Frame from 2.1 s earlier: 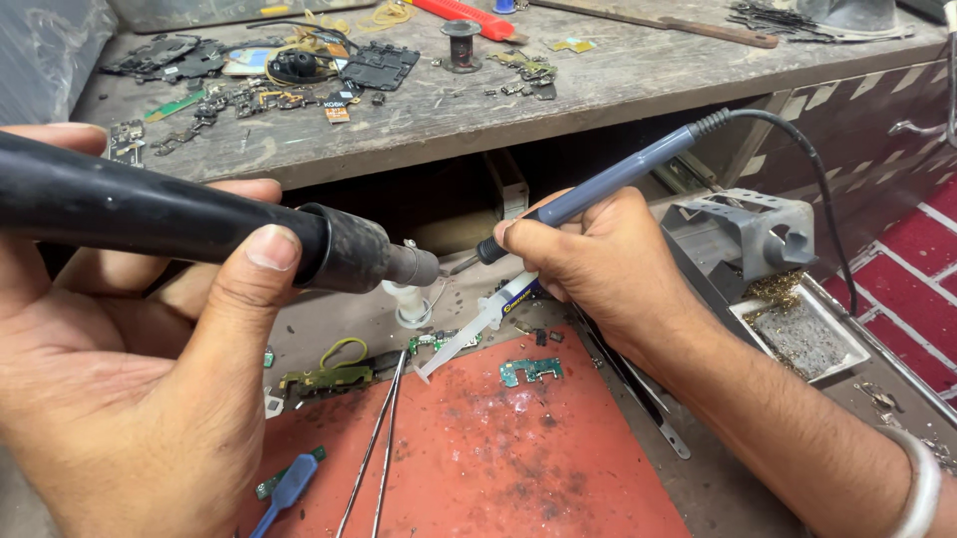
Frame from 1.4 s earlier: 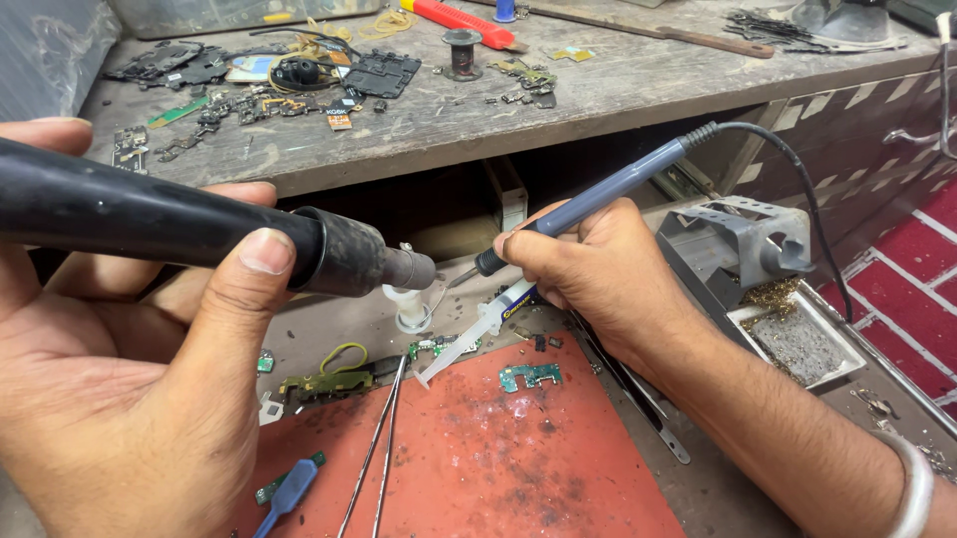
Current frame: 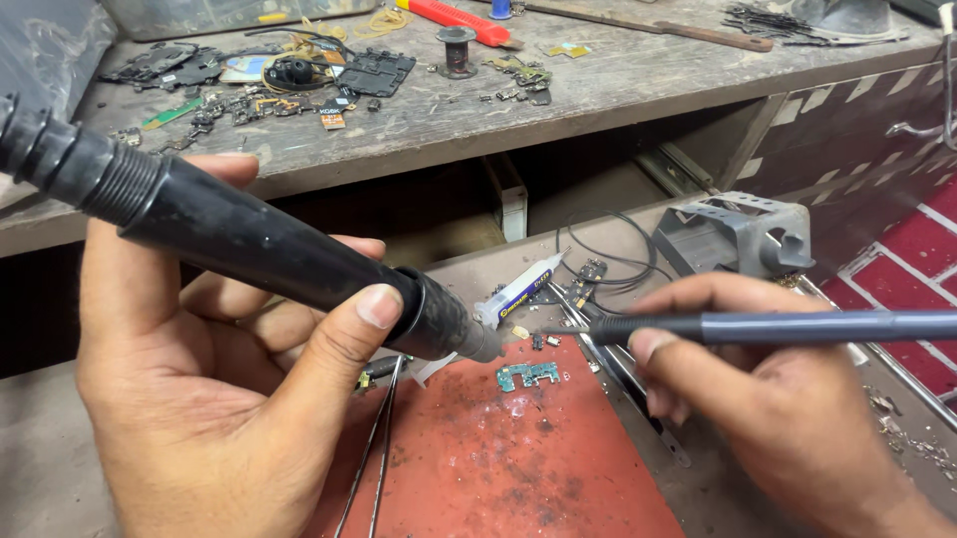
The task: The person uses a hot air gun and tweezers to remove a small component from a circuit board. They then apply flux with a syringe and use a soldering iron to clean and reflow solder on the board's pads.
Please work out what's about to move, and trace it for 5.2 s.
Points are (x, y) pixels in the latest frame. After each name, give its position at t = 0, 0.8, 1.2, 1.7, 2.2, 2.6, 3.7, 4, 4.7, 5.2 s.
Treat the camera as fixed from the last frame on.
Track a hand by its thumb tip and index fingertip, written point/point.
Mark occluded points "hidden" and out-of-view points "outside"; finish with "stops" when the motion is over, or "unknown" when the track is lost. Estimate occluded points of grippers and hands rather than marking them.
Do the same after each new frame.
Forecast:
black hot air gun: (277, 251) (290, 256) (286, 257) (281, 257) (278, 256) (278, 257) (302, 263) stops
blue-grey soldering iron: (770, 327) (729, 380) (728, 385) (728, 413) (725, 428) (725, 430) (727, 428) stops
left hand: (375, 288)/(241, 161) (385, 300)/(257, 167) (384, 298)/(249, 169) (377, 297)/(247, 167) (374, 298)/(248, 166) (374, 294)/(248, 166) (393, 305)/(271, 176) stops
right hand: (644, 348)/(635, 319) (608, 396)/(605, 373) (606, 402)/(604, 377) (609, 412)/(606, 386) (606, 417)/(602, 394) (607, 420)/(604, 396) (609, 420)/(604, 397) (606, 426)/(593, 390) (610, 422)/(602, 383) (611, 421)/(603, 385)

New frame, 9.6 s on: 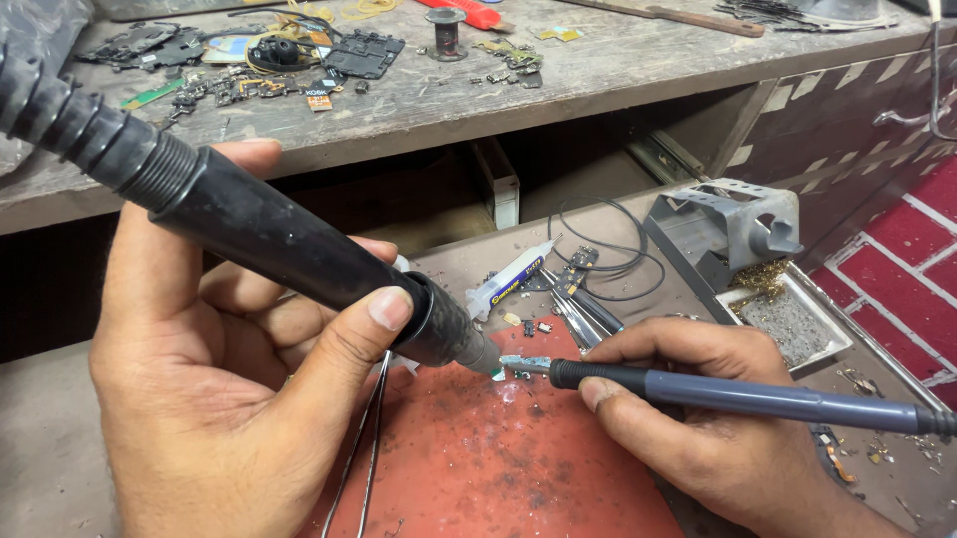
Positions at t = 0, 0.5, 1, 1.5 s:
left hand: (389, 292)/(264, 152) (380, 294)/(249, 156) (383, 295)/(254, 159) (376, 293)/(243, 157)

